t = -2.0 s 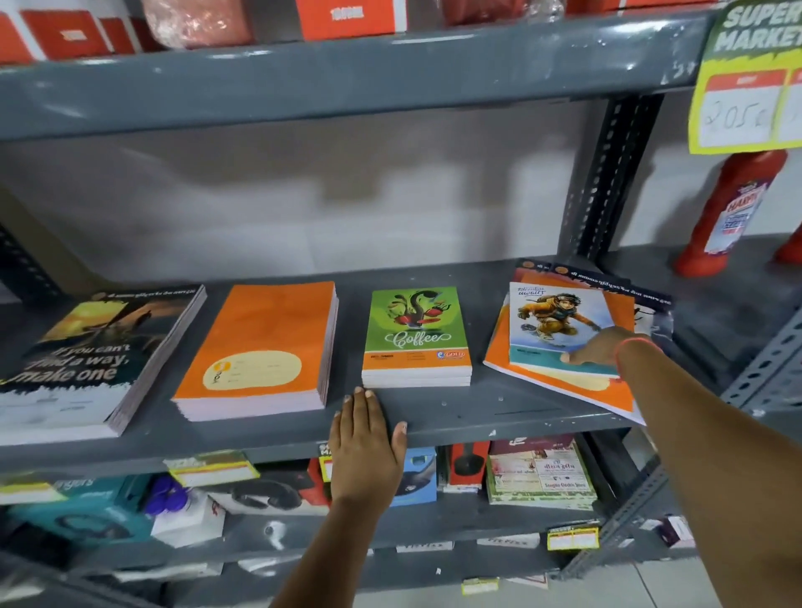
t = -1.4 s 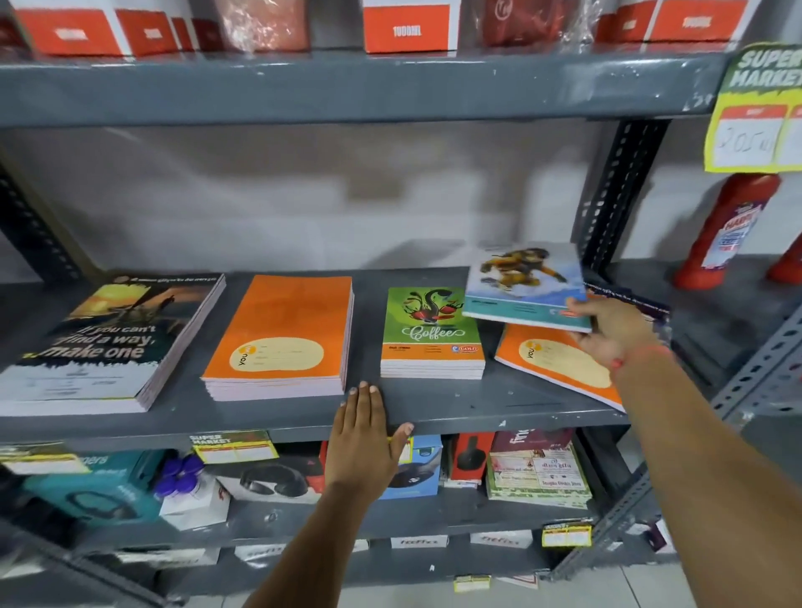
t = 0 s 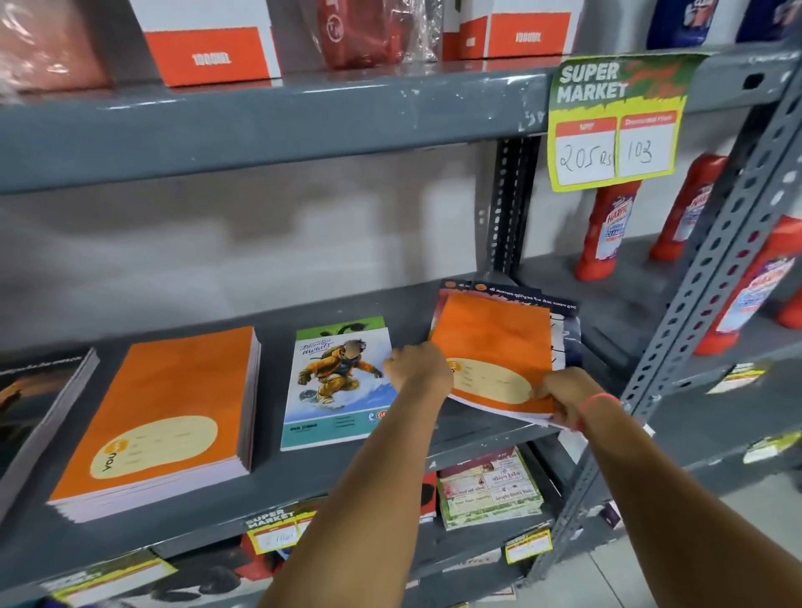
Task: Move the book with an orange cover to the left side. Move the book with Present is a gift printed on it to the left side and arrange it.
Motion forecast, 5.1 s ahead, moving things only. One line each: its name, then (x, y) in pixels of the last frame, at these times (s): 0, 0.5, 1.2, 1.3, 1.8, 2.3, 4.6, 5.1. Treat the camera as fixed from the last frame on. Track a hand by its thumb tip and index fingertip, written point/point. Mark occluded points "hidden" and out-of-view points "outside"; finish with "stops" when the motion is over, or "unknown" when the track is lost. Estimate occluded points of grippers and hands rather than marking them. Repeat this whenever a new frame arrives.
orange notebook: (494, 351) (509, 331) (215, 352) (161, 375) (147, 422) (161, 420) stops
"Present is a gift" book: (560, 328) (560, 328) (560, 328) (560, 328) (560, 328) (560, 328) outside outside
left hand: (429, 367)/(423, 365) (447, 336)/(451, 332) (129, 410)/(109, 411) (66, 442)/(40, 444) (54, 486)/(64, 490) (148, 402)/(164, 382) outside outside
right hand: (538, 397)/(535, 388) (537, 383)/(532, 379) (281, 393)/(280, 380) (231, 411)/(239, 395) (201, 452)/(239, 423) (319, 373)/(330, 353) outside outside

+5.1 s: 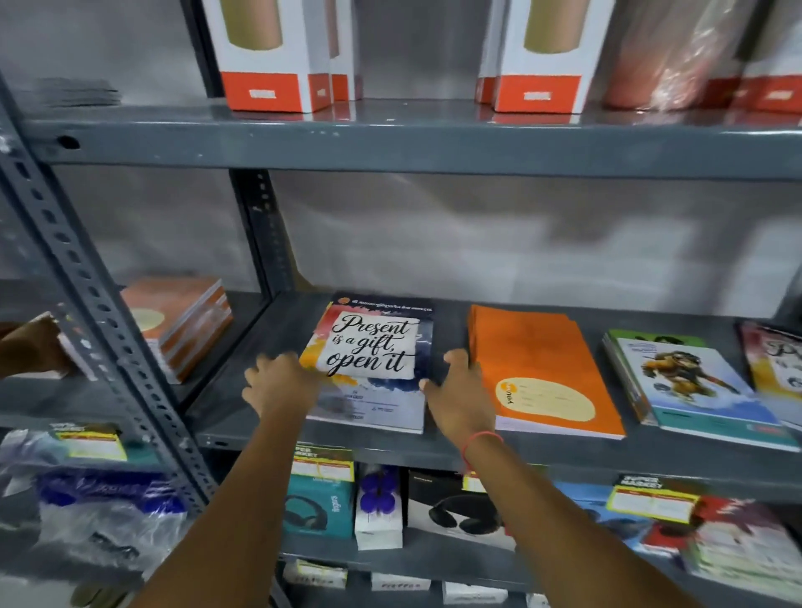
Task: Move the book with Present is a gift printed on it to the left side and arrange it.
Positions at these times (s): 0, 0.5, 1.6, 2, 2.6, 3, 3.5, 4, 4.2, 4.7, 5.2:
"Present is a gift" book: (777, 366) (777, 366) outside (772, 329) (383, 344) (369, 361) (368, 359) (365, 358) stops
left hand: (297, 374)/(292, 365) (694, 361)/(683, 366) outside/(782, 374) unknown
right hand: (429, 379)/(446, 356) outside outside outside (427, 379)/(449, 386) (419, 380)/(434, 376) (420, 335)/(392, 345) (422, 360)/(414, 353) (418, 362)/(417, 353) (383, 416)/(417, 379) (392, 417)/(418, 378)

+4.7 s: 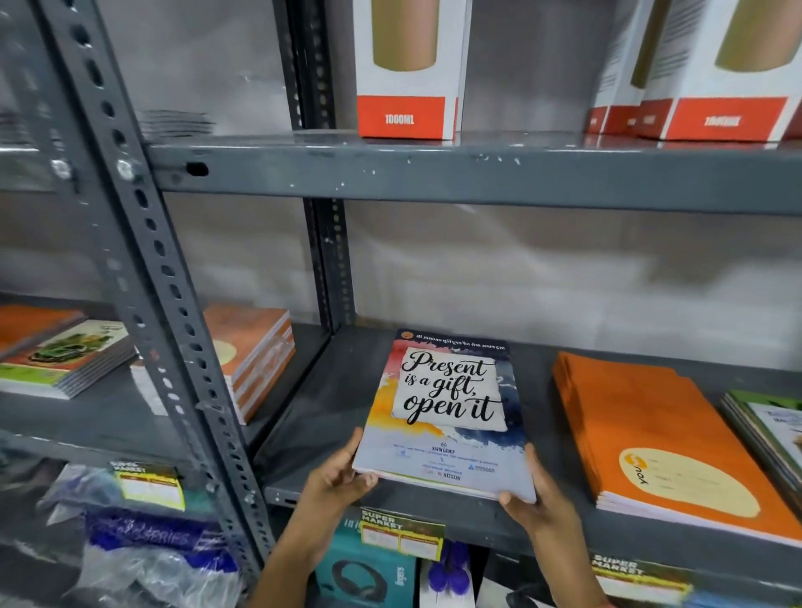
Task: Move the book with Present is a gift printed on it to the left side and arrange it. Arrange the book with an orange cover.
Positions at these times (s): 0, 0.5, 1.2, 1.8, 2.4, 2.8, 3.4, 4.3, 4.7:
left hand: (394, 489)/(371, 427) (383, 493)/(368, 434) (386, 469)/(364, 428) (368, 462)/(364, 431) (365, 457)/(363, 429) (365, 459)/(361, 431) (467, 486)/(450, 440) (646, 502)/(606, 463) (638, 496)/(602, 459)
right hand: (488, 489)/(518, 441) (496, 489)/(520, 440) (499, 494)/(519, 442) (503, 485)/(519, 440) (506, 483)/(523, 443) (506, 481)/(523, 443) (668, 499)/(677, 443) (796, 529)/(775, 470) (784, 523)/(765, 469)

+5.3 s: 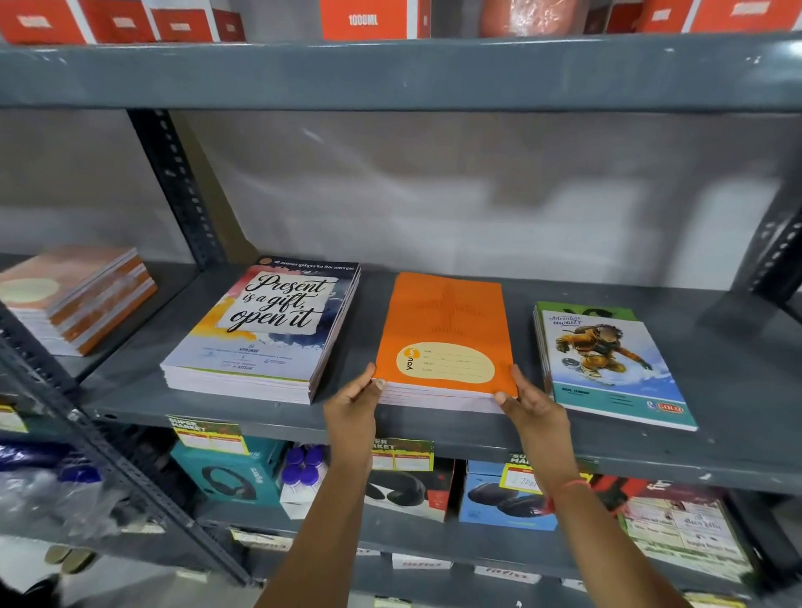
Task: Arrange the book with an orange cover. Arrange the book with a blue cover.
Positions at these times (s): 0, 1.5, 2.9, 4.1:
blue book with snowboarding cartoon: (610, 366) (605, 361) (601, 353) (602, 345)
left hand: (382, 382)/(371, 364) (594, 399)/(555, 368) (559, 393)/(544, 368) (555, 383)/(544, 364)
right hand: (492, 394)/(508, 364) (663, 399)/(665, 369) (670, 407)/(671, 370) (669, 397)/(674, 370)

